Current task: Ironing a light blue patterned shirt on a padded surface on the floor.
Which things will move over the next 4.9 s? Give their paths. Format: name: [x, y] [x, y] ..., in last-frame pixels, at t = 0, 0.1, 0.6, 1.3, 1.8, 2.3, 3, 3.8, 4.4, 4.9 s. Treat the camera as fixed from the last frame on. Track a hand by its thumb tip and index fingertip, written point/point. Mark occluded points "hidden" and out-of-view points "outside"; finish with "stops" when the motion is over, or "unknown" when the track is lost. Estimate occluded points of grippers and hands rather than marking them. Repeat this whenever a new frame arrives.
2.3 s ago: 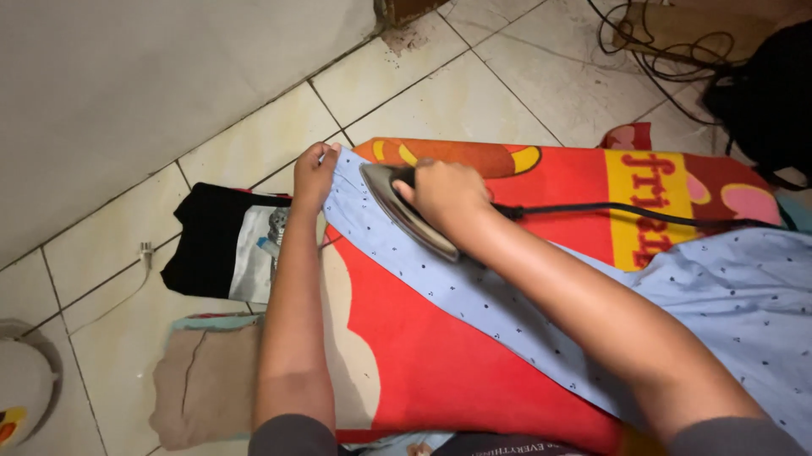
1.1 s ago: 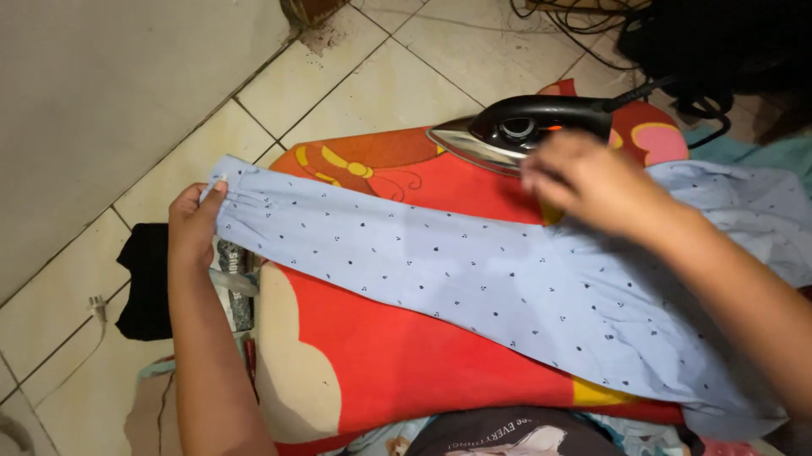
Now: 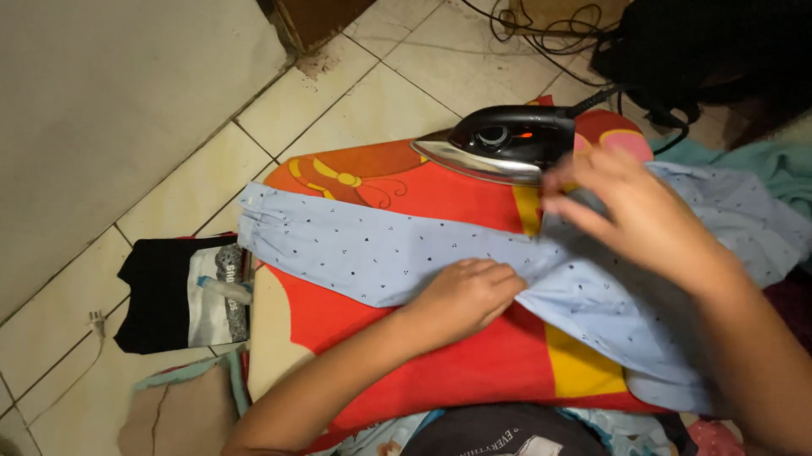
black electric iron: [500, 143] [500, 143] [546, 139] [569, 138] [569, 138] [569, 138] [569, 138] [569, 138] [569, 138] [568, 126]
light blue patterned shirt: [609, 291] [611, 280] [605, 265] [606, 243] [575, 198] [503, 181] [496, 223] [361, 222] [433, 242] [444, 242]
left hand: [511, 298]/[520, 288] [513, 301]/[523, 289] [476, 292]/[492, 280] [422, 202]/[425, 188] [361, 144]/[365, 132] [227, 205]/[233, 195] [350, 225]/[379, 153] [80, 124]/[84, 110] [410, 231]/[407, 170] [442, 225]/[439, 203]
right hand: [552, 217]/[551, 188] [510, 157]/[511, 111] [566, 122]/[544, 106] [540, 339]/[548, 271] [721, 259]/[718, 256] [558, 34]/[548, 67] [502, 138]/[455, 106] [526, 222]/[521, 218] [477, 181]/[470, 164] [570, 113]/[584, 90]

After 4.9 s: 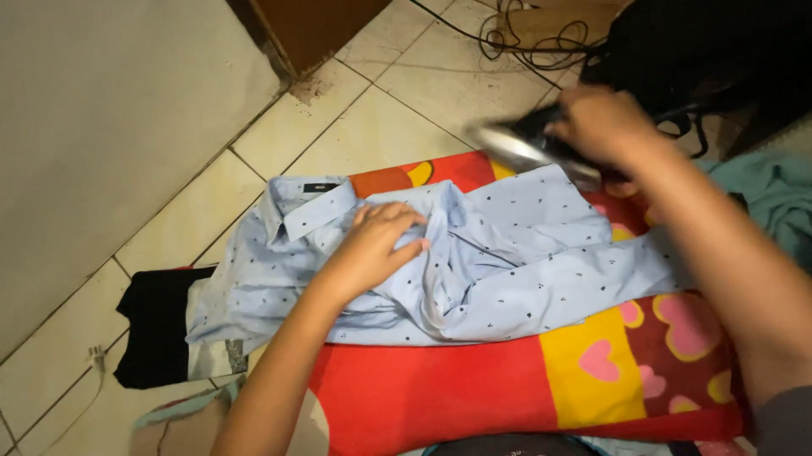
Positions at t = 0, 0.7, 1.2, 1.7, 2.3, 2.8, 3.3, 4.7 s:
black electric iron: [548, 143] [644, 123] [617, 132] [638, 165] [626, 155] [619, 106] [577, 100] [577, 100]
light blue patterned shirt: [431, 263] [462, 251] [462, 251] [462, 251] [462, 251] [430, 259] [433, 260] [271, 75]
left hand: [426, 249]/[422, 226] [565, 118]/[559, 103] [555, 120]/[550, 107] [550, 124]/[544, 117] [413, 189]/[417, 176] [362, 199]/[335, 174] [359, 201]/[340, 199] unknown
right hand: [551, 129]/[564, 105] [645, 133]/[669, 115] [610, 159]/[621, 152] [616, 184]/[630, 180] [617, 178]/[619, 174] [691, 167]/[700, 160] [614, 98]/[619, 93] [762, 190]/[739, 180]

